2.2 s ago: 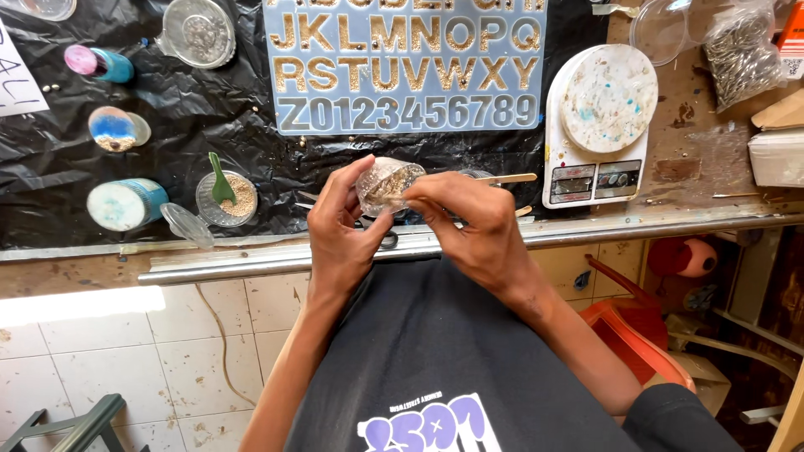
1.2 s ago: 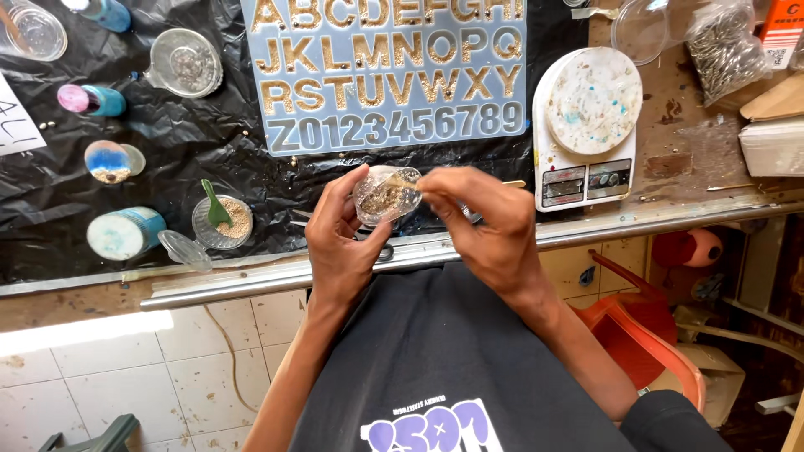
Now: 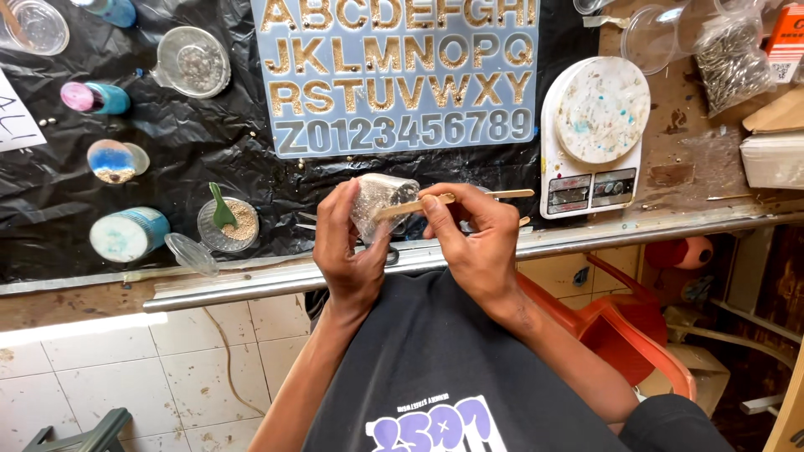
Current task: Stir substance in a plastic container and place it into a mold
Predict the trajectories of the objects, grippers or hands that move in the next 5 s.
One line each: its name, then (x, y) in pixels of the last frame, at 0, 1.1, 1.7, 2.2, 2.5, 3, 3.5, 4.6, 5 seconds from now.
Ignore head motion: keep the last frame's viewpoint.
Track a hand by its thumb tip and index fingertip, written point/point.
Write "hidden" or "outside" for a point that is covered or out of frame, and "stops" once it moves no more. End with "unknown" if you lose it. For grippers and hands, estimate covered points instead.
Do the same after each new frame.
clear plastic cup with sandy mixture: (383, 205) (397, 206) (395, 202) (398, 202) (398, 203) (399, 202) (408, 194) (412, 206) (411, 205)
wooden stirring stick: (415, 206) (418, 225) (419, 227) (419, 216) (428, 217) (426, 214) (430, 219) (425, 238) (423, 242)
left hand: (387, 215)/(351, 183) (409, 217)/(368, 177) (406, 213)/(365, 174) (409, 214)/(370, 173) (406, 214)/(368, 171) (406, 214)/(370, 170) (412, 209)/(379, 162) (411, 220)/(391, 168) (410, 219)/(392, 170)
right hand: (428, 197)/(419, 197) (417, 224)/(406, 225) (423, 229)/(413, 228) (418, 217)/(409, 217) (433, 220)/(425, 218) (425, 216)/(422, 214) (440, 224)/(433, 222) (433, 239)/(420, 249) (424, 242)/(410, 252)

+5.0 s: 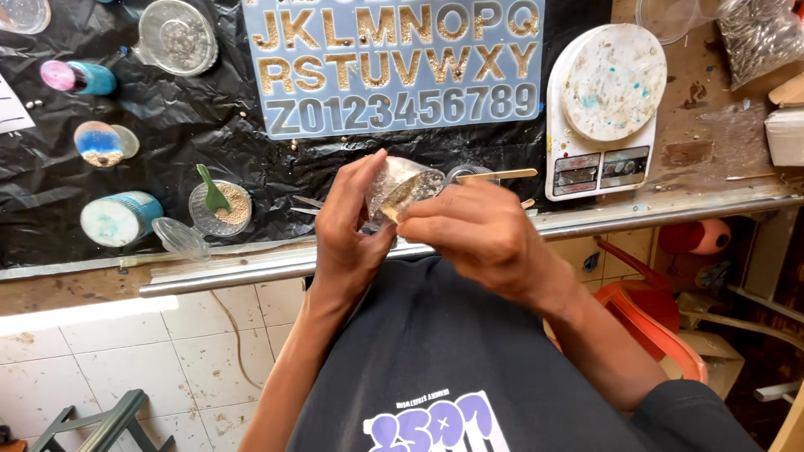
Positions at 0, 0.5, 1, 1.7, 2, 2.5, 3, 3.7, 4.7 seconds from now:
clear plastic cup with sandy mixture: (403, 188) (400, 190) (400, 187) (402, 192) (394, 196) (396, 199) (395, 199) (393, 193) (383, 155)
wooden stirring stick: (412, 226) (422, 200) (419, 208) (422, 208) (430, 207) (434, 193) (434, 203) (424, 190) (425, 132)
left hand: (404, 203)/(382, 151) (395, 206)/(376, 154) (400, 200)/(374, 149) (398, 211)/(379, 163) (405, 213)/(370, 165) (403, 218)/(380, 168) (401, 212)/(384, 171) (402, 201)/(377, 161) (387, 174)/(358, 116)
right hand: (412, 227)/(398, 237) (442, 204)/(416, 216) (434, 211)/(415, 223) (432, 212)/(423, 211) (433, 207)/(422, 210) (427, 192)/(417, 189) (423, 200)/(413, 200) (429, 191)/(423, 188) (437, 117)/(431, 112)

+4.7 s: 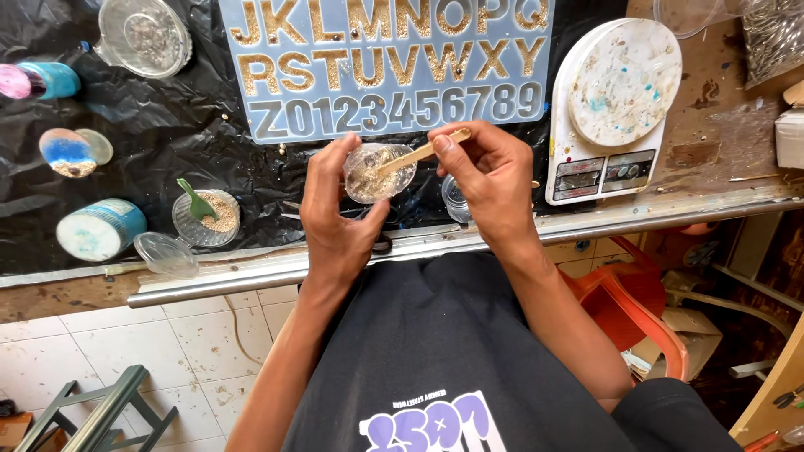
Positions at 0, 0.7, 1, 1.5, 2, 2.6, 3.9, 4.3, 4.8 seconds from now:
clear plastic cup with sandy mixture: (378, 172) (381, 157) (406, 151) (473, 120) (510, 39) (522, 17) (438, 61) stops
wooden stirring stick: (423, 152) (423, 131) (446, 132) (532, 104) (594, 34) (608, 9) outside stops
left hand: (383, 189)/(351, 134) (386, 173)/(360, 130) (410, 171)/(384, 116) (478, 145)/(468, 87) (510, 68)/(515, 6) (509, 46)/outside (434, 87)/(428, 35) stops
right hand: (436, 137)/(430, 130) (440, 118)/(436, 108) (462, 120)/(458, 109) (563, 92)/(558, 83) (627, 23)/(622, 22) outside/(635, 1) outside/(607, 2) outside outside

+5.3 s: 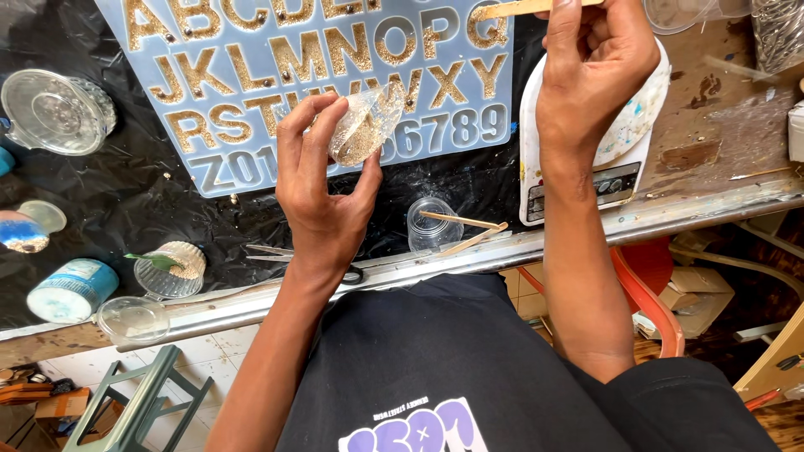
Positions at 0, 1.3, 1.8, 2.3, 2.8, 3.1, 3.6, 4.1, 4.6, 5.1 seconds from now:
clear plastic cup with sandy mixture: (366, 124) (358, 131) (360, 135) (357, 135) (353, 134) (351, 134) (339, 142) stops
wooden stirring stick: (536, 5) (528, 19) (536, 12) (538, 15) (546, 4) (538, 11) (514, 8) (507, 25) (502, 21) (513, 8)
left hand: (369, 142)/(345, 105) (363, 147)/(339, 111) (363, 151)/(338, 115) (361, 151)/(336, 115) (357, 150)/(332, 114) (354, 150)/(328, 114) (346, 157)/(316, 125) stops
right hand: outside/(563, 23) (558, 2)/(552, 28) (568, 1)/(563, 7) outside outside/(579, 9) outside/(558, 2) outside/(527, 7) (513, 13)/(520, 19) (512, 16)/(513, 14) outside/(528, 7)

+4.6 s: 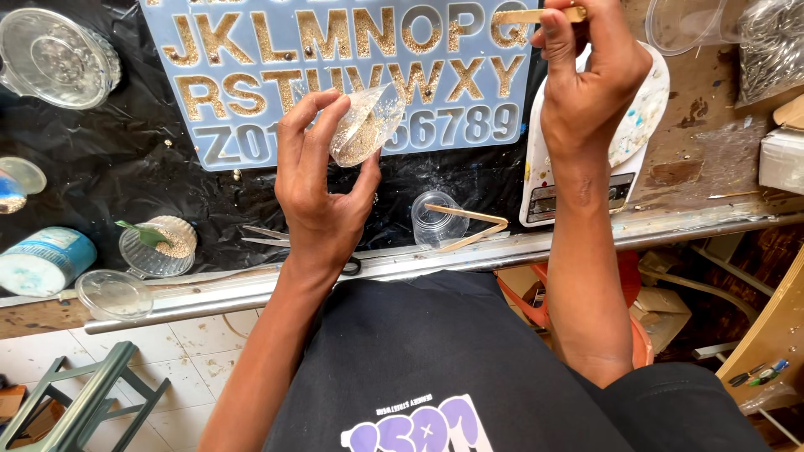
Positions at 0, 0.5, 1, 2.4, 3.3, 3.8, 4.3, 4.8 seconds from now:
clear plastic cup with sandy mixture: (366, 126) (363, 126) (365, 124) (345, 139) (336, 136) (343, 140) (346, 142) (342, 156)
wooden stirring stick: (539, 16) (549, 5) (553, 8) (552, 9) (541, 14) (541, 17) (549, 9) (580, 22)
left hand: (367, 141)/(346, 103) (366, 141)/(345, 102) (367, 139)/(346, 100) (350, 155)/(323, 119) (343, 151)/(314, 117) (348, 155)/(320, 121) (342, 165)/(320, 122) (340, 176)/(315, 133)
right hand: (553, 10)/(548, 11) outside/(561, 7) outside/(568, 13) outside/(568, 5) (565, 0)/(560, 14) (555, 8)/(551, 15) outside/(561, 2) (610, 20)/(606, 16)

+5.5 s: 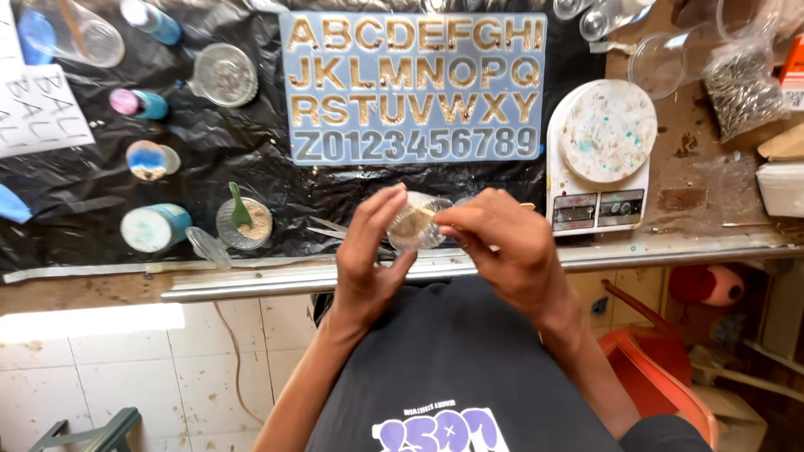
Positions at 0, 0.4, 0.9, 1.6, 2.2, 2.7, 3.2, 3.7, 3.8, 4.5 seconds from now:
clear plastic cup with sandy mixture: (417, 222) (419, 232) (429, 232) (401, 251) (447, 237) (532, 153) (511, 100) (513, 76) (513, 69) (532, 63)
wooden stirring stick: (445, 221) (452, 255) (467, 234) (426, 242) (469, 223) (619, 105) (600, 86) (594, 65) (589, 62) (586, 55)
left hand: (416, 235)/(405, 194) (413, 245)/(403, 207) (414, 249)/(412, 211) (391, 273)/(389, 228) (440, 262)/(435, 205) (536, 183)/(522, 132) (513, 132)/(501, 73) (499, 106)/(504, 46) (496, 97)/(506, 41) (510, 82)/(532, 44)
right hand: (444, 224)/(435, 222) (451, 259)/(441, 260) (486, 230)/(474, 230) (454, 225)/(441, 230) (507, 206)/(492, 208) (660, 90)/(636, 94) (634, 78)/(617, 80) (622, 63)/(609, 66) (611, 62)/(600, 66) (599, 54)/(593, 57)

